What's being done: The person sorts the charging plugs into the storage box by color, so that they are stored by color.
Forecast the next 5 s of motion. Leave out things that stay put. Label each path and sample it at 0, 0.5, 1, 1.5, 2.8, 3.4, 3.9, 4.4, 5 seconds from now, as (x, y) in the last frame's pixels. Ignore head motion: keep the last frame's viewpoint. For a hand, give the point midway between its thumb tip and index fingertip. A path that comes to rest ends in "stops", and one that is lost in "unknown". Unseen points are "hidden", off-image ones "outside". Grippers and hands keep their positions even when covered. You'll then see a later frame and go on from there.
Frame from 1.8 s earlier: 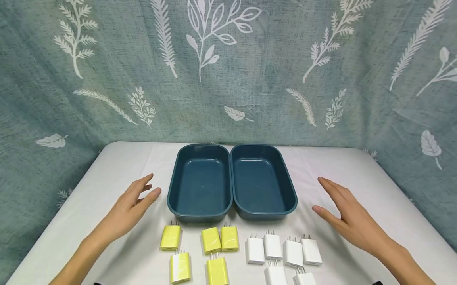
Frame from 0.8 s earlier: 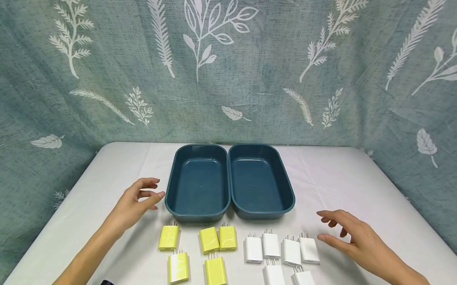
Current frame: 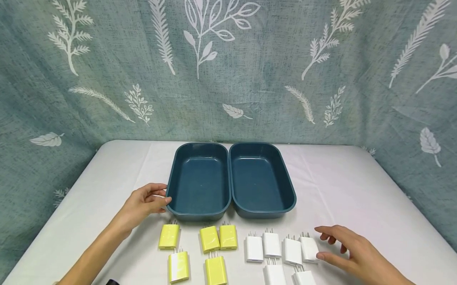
white charging plug: (309, 249) (309, 249) (309, 249) (310, 250) (312, 249) (315, 238) (298, 215) (270, 199) (239, 187)
right hand: (319, 239) (316, 244) (316, 245) (314, 246) (315, 245) (319, 235) (306, 215) (279, 199) (249, 186)

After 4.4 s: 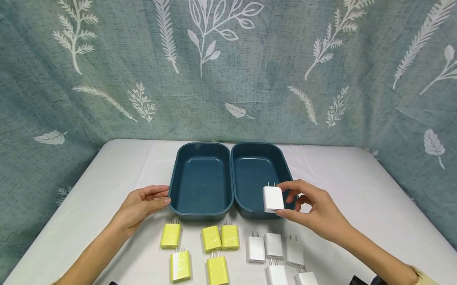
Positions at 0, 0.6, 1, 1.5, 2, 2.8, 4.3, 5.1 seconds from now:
white charging plug: (273, 199) (241, 186) (222, 181) (202, 185) (188, 190) (184, 203) stops
right hand: (281, 199) (251, 186) (231, 180) (212, 183) (198, 189) (195, 196) (256, 189) (283, 233)

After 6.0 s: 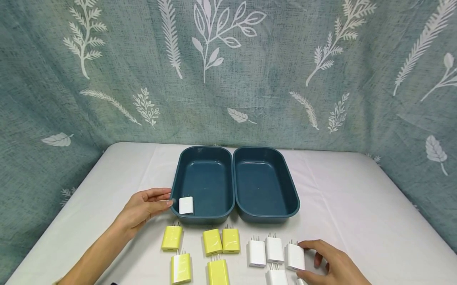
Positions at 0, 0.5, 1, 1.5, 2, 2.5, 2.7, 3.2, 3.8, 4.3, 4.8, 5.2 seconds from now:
white charging plug: (295, 257) (295, 257) (294, 254) (298, 248) (288, 239) (272, 224) (263, 220) (235, 203) (211, 193) (208, 199) (202, 208) (201, 208)
right hand: (299, 253) (299, 253) (299, 252) (302, 246) (293, 238) (280, 223) (272, 218) (243, 202) (221, 192) (214, 196) (208, 199) (211, 196)

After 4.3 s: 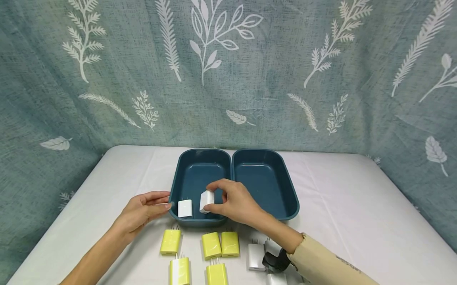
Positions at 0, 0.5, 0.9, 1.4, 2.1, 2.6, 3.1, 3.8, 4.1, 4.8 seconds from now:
white charging plug: (206, 201) (200, 211) stops
right hand: (212, 198) (206, 201) (209, 198) (223, 198) (264, 215) (297, 243) (319, 282) outside outside (320, 273)

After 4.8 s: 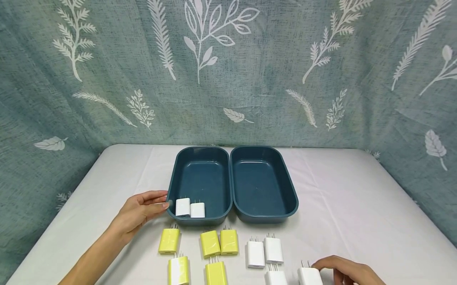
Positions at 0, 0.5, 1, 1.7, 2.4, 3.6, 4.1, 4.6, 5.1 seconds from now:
white charging plug: (310, 278) (302, 244) (264, 216) (215, 197) (210, 201) (215, 210) stops
right hand: (319, 272) (308, 242) (274, 217) (225, 197) (220, 198) (229, 200) (260, 220) (279, 243) (278, 247)

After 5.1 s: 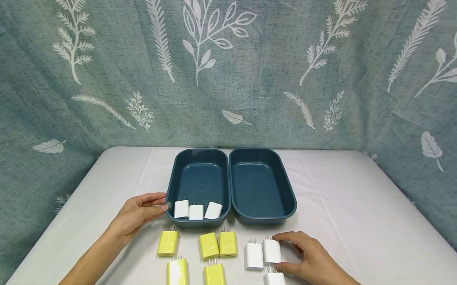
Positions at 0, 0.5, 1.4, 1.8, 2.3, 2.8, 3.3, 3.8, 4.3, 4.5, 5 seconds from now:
white charging plug: (271, 252) (272, 252) (271, 238) (257, 223) (236, 202) (206, 191) (193, 188) (196, 195) stops
right hand: (276, 248) (277, 248) (276, 235) (264, 221) (244, 202) (214, 191) (202, 186) (199, 188) (206, 185) (210, 185) (226, 192)

